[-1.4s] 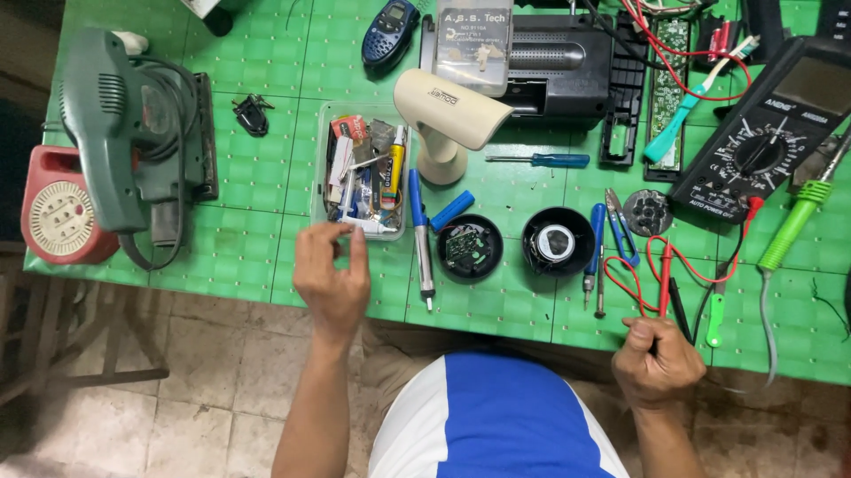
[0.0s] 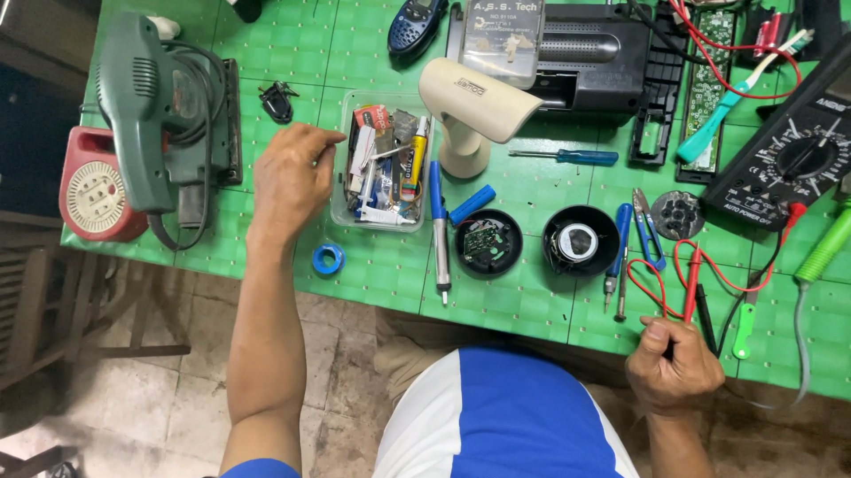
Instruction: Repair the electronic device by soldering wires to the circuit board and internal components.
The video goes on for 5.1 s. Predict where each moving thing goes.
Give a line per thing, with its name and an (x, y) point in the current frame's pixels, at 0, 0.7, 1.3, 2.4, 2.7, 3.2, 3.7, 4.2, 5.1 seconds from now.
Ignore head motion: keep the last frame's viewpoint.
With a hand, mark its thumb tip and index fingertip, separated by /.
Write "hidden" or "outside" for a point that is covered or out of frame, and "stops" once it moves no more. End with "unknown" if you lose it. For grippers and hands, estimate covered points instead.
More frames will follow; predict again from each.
blue spool of solder wire: (327, 259) (327, 259) (327, 259) (327, 259) (327, 259) (327, 259) (471, 314) (519, 351) (471, 321)
left hand: (327, 150)/(340, 137) (345, 174)/(359, 155) (382, 189)/(369, 132) (384, 172)/(381, 139) (386, 253)/(371, 235) (350, 277)/(299, 236) (490, 325)/(483, 311) (532, 354)/(538, 306) (508, 306)/(518, 303)
right hand: (660, 323)/(654, 326) (662, 320)/(656, 324) (666, 319)/(657, 327) (666, 324)/(657, 322) (655, 325)/(641, 330) (654, 329)/(646, 334) (657, 326)/(645, 331) (612, 317)/(604, 290) (599, 258)/(601, 245)

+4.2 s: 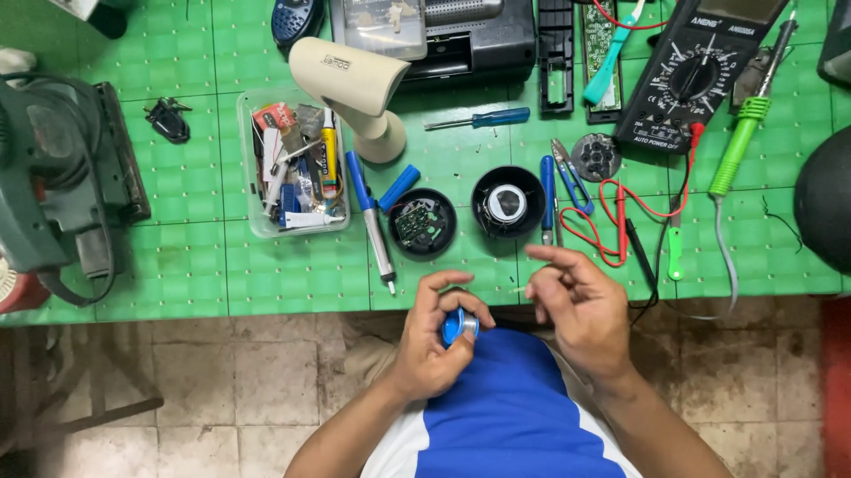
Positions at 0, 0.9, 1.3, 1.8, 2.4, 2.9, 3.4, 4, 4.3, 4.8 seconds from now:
blue spool of solder wire: (460, 328) (406, 310) (390, 302) (364, 302) (378, 297) (413, 301) (434, 297) (314, 307) (340, 301) (384, 291)
left hand: (471, 328)/(468, 280) (437, 287)/(447, 282) (413, 279)/(427, 276) (386, 273)/(398, 265) (395, 273)/(412, 268) (406, 267)/(409, 268) (444, 255)/(420, 277) (319, 279)/(327, 291) (286, 264)/(296, 271) (441, 295)/(429, 293)
right hand: (539, 274)/(530, 250) (514, 221)/(512, 208) (515, 212)/(513, 223) (514, 223)/(525, 233) (517, 219)/(531, 238) (520, 213)/(541, 246) (594, 238)/(591, 233) (607, 260)/(605, 259) (592, 210)/(601, 207) (561, 192)/(582, 182)

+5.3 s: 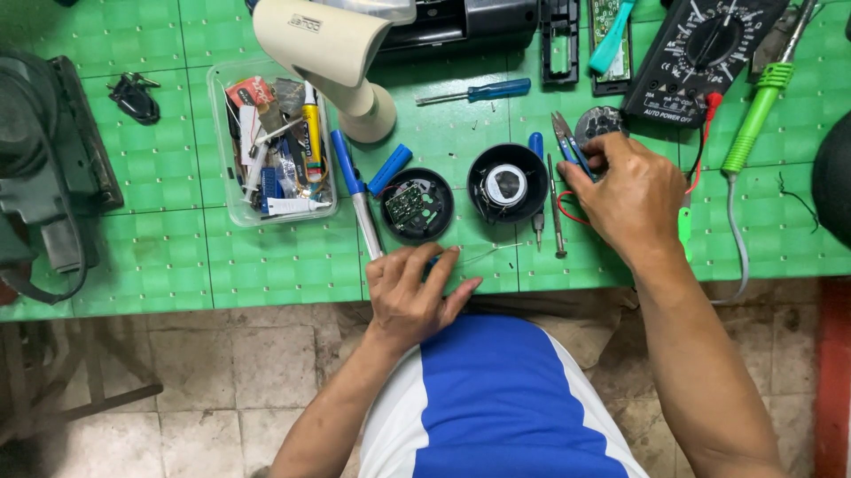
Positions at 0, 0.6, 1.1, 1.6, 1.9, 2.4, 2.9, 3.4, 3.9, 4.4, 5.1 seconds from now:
blue-handled wire cutters: (569, 146) (601, 137) (590, 177) (542, 181) (518, 180) stops
thin black speaker wire: hidden (496, 211) (489, 180) (493, 173) (492, 169) (492, 168) (493, 168) (495, 167) stops
left hand: (476, 282)/(455, 252) (491, 216)/(491, 210) (480, 188)/(483, 184) (481, 180)/(484, 172) (478, 180)/(484, 165) (481, 180)/(484, 165) (482, 177)/(485, 162) (483, 174)/(485, 161) (485, 174)/(488, 161) stops
right hand: (567, 168)/(590, 152) (603, 139)/(613, 141) (585, 184)/(583, 153) (550, 168)/(522, 172) (520, 164)/(504, 183) (516, 165)/(510, 195) (517, 164)/(510, 192) (519, 164)/(514, 190) (515, 163)/(511, 189) (517, 164)/(510, 184) (516, 165)/(505, 168)

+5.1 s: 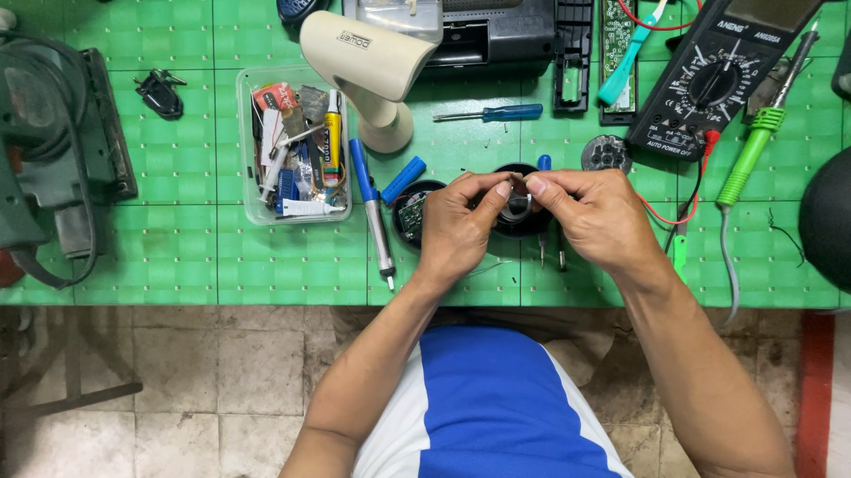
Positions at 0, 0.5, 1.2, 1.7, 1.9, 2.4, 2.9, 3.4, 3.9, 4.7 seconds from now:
right hand: (532, 178)/(521, 180) (529, 174)/(518, 176) (548, 169)/(530, 173) (536, 167)/(526, 194) stops

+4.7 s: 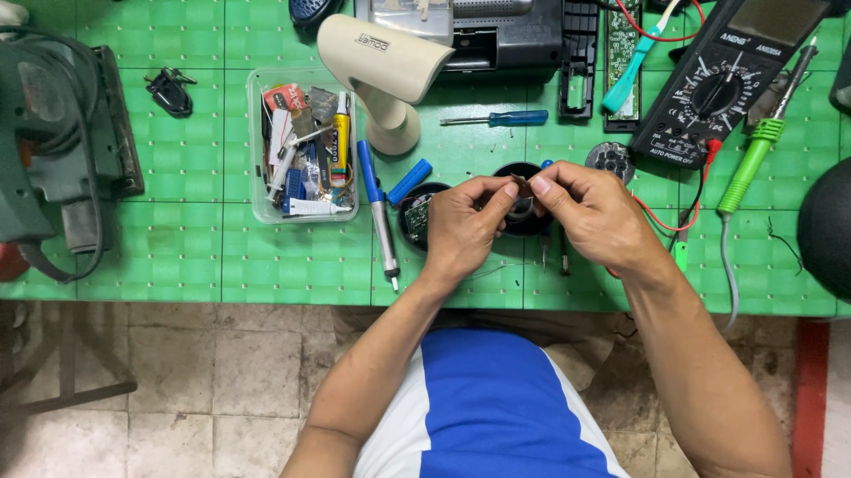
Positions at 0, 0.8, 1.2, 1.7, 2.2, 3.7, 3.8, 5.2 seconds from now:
blue-handled wire cutters: (533, 190) (556, 181) (545, 176) (548, 174) (544, 166) (536, 176) stops
right hand: (535, 177)/(528, 199) (531, 175)/(523, 165) (519, 175)/(520, 172) (517, 174)/(512, 169) (550, 155)/(537, 163) (533, 167)/(535, 182) (533, 167)/(535, 182) (525, 169)/(527, 186)

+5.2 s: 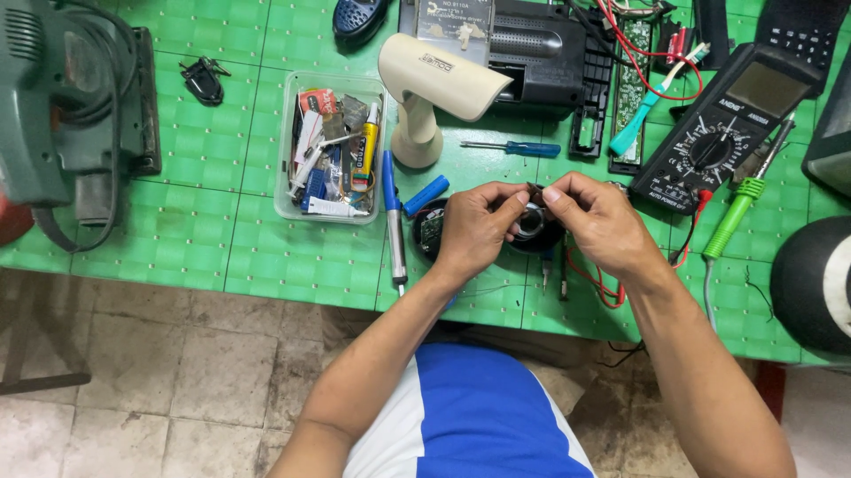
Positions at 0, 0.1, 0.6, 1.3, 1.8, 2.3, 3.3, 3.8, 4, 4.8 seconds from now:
blue-handled wire cutters: (549, 199) (549, 199) (570, 189) (593, 212) (574, 217) (603, 205) (575, 200) (555, 211) stops
right hand: (545, 191)/(544, 208) (547, 189)/(545, 207) (537, 190)/(537, 180) (572, 199)/(572, 185) (562, 195)/(558, 198) (574, 185)/(574, 194) (587, 200)/(557, 199) (561, 206)/(548, 238) stops

